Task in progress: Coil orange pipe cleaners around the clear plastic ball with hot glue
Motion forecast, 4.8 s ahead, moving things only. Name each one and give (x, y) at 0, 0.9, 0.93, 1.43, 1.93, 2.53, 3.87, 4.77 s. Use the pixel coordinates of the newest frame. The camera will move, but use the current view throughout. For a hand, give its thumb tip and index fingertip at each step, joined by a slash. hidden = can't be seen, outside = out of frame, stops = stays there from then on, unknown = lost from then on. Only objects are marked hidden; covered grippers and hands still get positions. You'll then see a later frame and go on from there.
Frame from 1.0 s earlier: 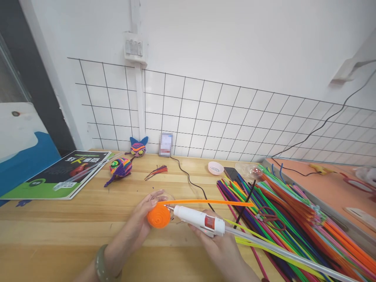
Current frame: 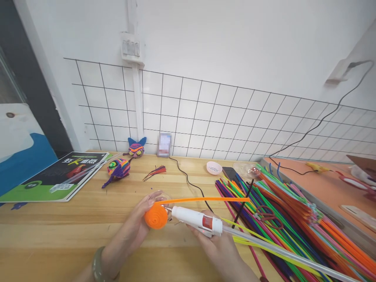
clear plastic ball with orange pipe cleaner coil: (158, 214) (157, 213) (157, 213) (156, 212) (151, 203) (158, 210) (166, 218) (165, 215)
white hot glue gun: (197, 221) (197, 221) (197, 221) (198, 217) (187, 226) (183, 238) stops
left hand: (155, 198)/(162, 193) (153, 199)/(160, 192) (153, 199)/(160, 192) (152, 199)/(160, 192) (148, 191)/(155, 184) (156, 198)/(157, 190) (162, 205)/(164, 196) unknown
right hand: (190, 224)/(193, 227) (190, 224)/(193, 228) (190, 224)/(193, 228) (188, 221)/(190, 220) (188, 219)/(193, 240) (191, 226)/(194, 239) (189, 234)/(178, 221) (183, 238)/(173, 219)

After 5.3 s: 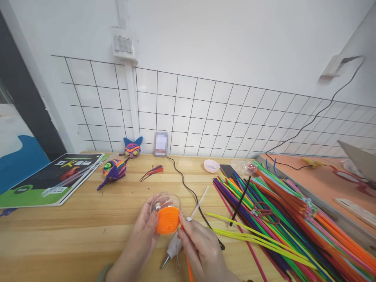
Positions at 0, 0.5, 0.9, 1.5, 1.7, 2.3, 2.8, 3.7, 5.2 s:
clear plastic ball with orange pipe cleaner coil: (166, 215) (170, 213) (172, 214) (170, 216) (170, 215) (169, 217) (169, 220) (167, 220) (168, 223)
right hand: (184, 234)/(176, 216) (191, 225)/(181, 211) (193, 224)/(181, 212) (190, 229)/(176, 217) (190, 229)/(177, 217) (188, 229)/(174, 220) (186, 230)/(172, 222) (188, 223)/(182, 211) (194, 224)/(178, 215)

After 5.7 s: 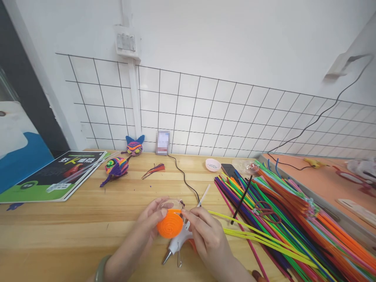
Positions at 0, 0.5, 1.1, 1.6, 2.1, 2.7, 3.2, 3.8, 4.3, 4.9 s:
left hand: (168, 207)/(169, 199) (167, 205)/(166, 197) (164, 205)/(170, 198) (162, 204)/(170, 200) (164, 204)/(172, 203) (165, 205)/(176, 203) (165, 206)/(174, 205) (165, 206)/(172, 203) (166, 204)/(173, 197) (159, 198)/(173, 196)
right hand: (195, 222)/(180, 213) (193, 224)/(178, 215) (187, 223)/(177, 216) (186, 225)/(176, 214) (185, 225)/(176, 212) (181, 230)/(177, 212) (181, 231)/(180, 205) (181, 229)/(178, 210) (180, 231)/(181, 211) (182, 230)/(182, 212)

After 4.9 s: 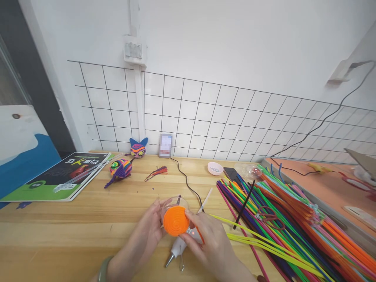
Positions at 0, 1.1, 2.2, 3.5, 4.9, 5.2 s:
clear plastic ball with orange pipe cleaner coil: (176, 218) (173, 221) (158, 204) (163, 207) stops
white hot glue gun: (181, 243) (181, 243) (182, 235) (201, 215) stops
left hand: (163, 200)/(177, 198) (171, 210)/(174, 203) (154, 195)/(160, 189) (163, 199)/(159, 189) stops
right hand: (185, 233)/(185, 214) (183, 235)/(180, 216) (191, 244)/(194, 252) (196, 221)/(199, 227) (195, 223)/(198, 223) (195, 223)/(197, 222)

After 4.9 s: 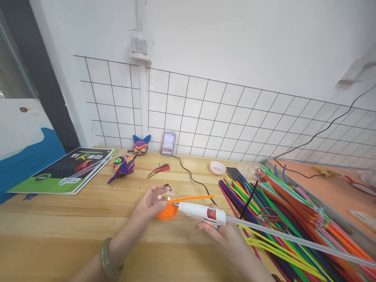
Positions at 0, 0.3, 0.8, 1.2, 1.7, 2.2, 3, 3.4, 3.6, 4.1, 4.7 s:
clear plastic ball with orange pipe cleaner coil: (166, 205) (166, 205) (166, 205) (165, 205) (165, 204) (157, 195) (169, 208) stops
white hot glue gun: (203, 214) (203, 214) (203, 213) (204, 212) (204, 211) (195, 218) (186, 242) stops
left hand: (168, 198)/(164, 187) (168, 198)/(164, 188) (167, 197)/(163, 188) (166, 196)/(163, 188) (165, 195)/(162, 187) (157, 188)/(154, 181) (170, 202)/(165, 190) (168, 201)/(165, 189) (168, 200)/(167, 190) (167, 200)/(170, 192) (165, 199)/(172, 194)
right hand: (198, 221)/(200, 221) (198, 221)/(200, 220) (198, 220)/(202, 220) (199, 220)/(200, 217) (198, 218)/(200, 218) (196, 216)/(197, 241) (205, 212)/(197, 203) (205, 214)/(191, 212) (203, 215)/(190, 211) (199, 220)/(186, 212) (194, 225)/(182, 214)

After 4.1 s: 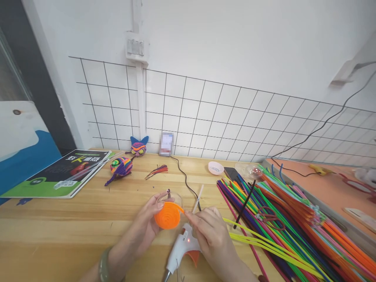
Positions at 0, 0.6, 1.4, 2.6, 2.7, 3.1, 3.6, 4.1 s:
left hand: (165, 202)/(167, 194) (163, 201)/(170, 195) (167, 207)/(168, 199) (164, 199)/(169, 194) (165, 201)/(169, 194) (171, 205)/(168, 195) (171, 206)/(168, 196) (162, 196)/(172, 196)
right hand: (197, 221)/(184, 214) (192, 226)/(179, 215) (188, 232)/(176, 218) (188, 231)/(177, 216) (188, 232)/(177, 215) (188, 233)/(177, 218) (188, 233)/(176, 219) (190, 230)/(178, 214)

